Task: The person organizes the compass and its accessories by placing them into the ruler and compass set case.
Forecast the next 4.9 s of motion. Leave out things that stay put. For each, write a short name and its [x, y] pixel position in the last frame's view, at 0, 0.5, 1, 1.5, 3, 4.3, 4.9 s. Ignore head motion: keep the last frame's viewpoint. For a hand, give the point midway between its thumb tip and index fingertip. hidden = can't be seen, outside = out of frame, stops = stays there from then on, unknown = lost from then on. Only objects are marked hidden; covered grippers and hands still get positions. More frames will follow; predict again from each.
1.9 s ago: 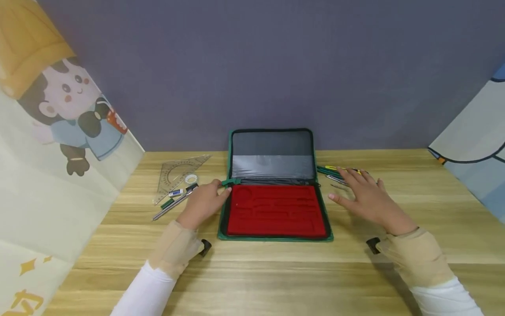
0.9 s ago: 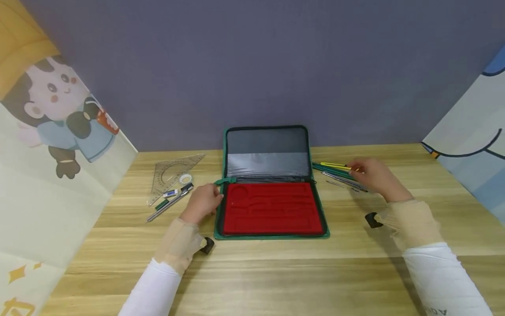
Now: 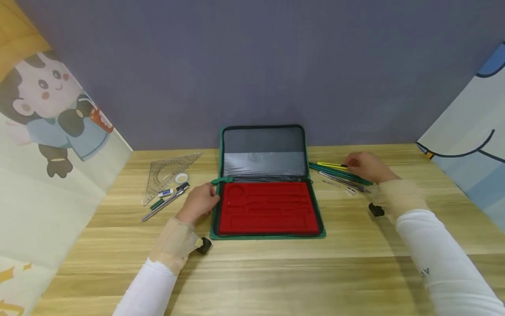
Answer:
yellow utility knife: [335, 165] [336, 165] [335, 165] [335, 166] [332, 162] [318, 165] [304, 170]
right hand: [351, 167] [351, 165] [349, 168] [347, 168] [344, 167] [330, 167] [315, 172]

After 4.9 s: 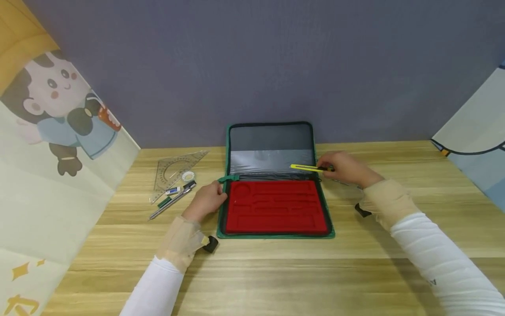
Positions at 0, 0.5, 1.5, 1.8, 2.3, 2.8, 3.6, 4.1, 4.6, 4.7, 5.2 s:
yellow utility knife: [312, 169] [301, 174] [288, 184] [285, 186] stops
right hand: [324, 170] [312, 175] [299, 185] [296, 187] [294, 187] [295, 187] [295, 187] [299, 187] [316, 176] [320, 173] [343, 172]

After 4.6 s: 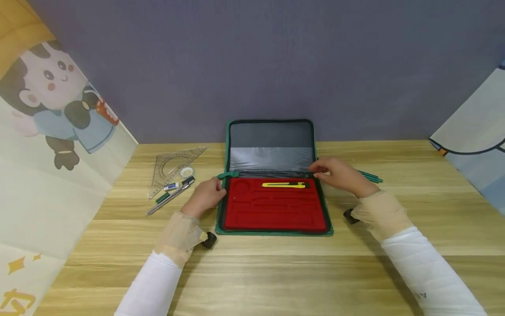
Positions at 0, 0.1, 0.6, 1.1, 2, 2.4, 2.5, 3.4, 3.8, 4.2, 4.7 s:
small metal pencil sharpener: hidden hidden hidden hidden [352, 185] [342, 183] [339, 184] [310, 183] [299, 183] [290, 184] [279, 184]
right hand: [315, 173] [320, 171] [342, 170] [357, 182] [355, 186] [346, 185] [343, 185] [315, 184] [303, 185] [293, 186] [282, 186]

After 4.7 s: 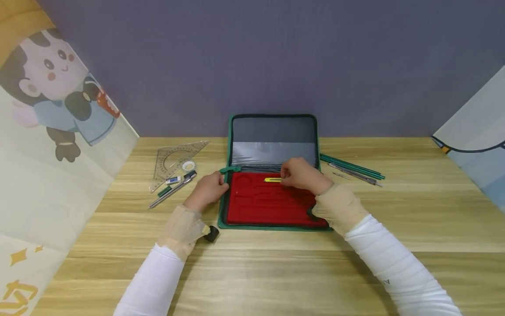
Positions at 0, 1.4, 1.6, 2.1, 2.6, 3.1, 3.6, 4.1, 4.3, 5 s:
right hand: [285, 181] [262, 177] [262, 176] [261, 175] [260, 175] [262, 177] [259, 178] stops

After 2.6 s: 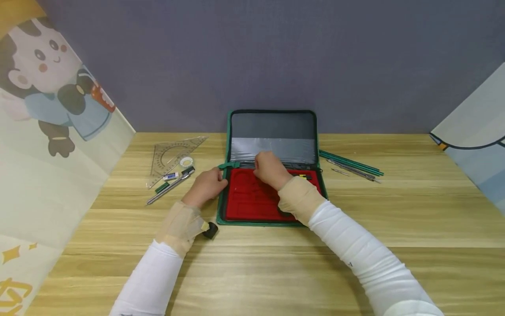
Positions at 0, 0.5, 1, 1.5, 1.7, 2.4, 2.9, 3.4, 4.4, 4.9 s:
right hand: [260, 172] [262, 174] [259, 174] [257, 175] [257, 175] [257, 174] [268, 171] [281, 169] [322, 167] [344, 166]

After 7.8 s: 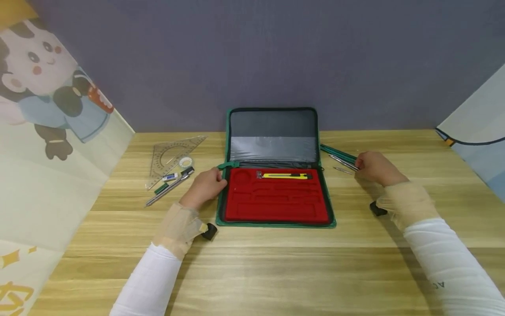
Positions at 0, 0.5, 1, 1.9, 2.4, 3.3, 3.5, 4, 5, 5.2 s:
slim silver divider compass: [352, 167] [354, 170] [354, 171] [344, 175] [332, 177] [307, 181] [301, 182] [293, 185] [287, 185] [287, 185]
right hand: [362, 171] [362, 175] [362, 177] [353, 180] [342, 182] [318, 184] [313, 185] [305, 188] [299, 188] [298, 187]

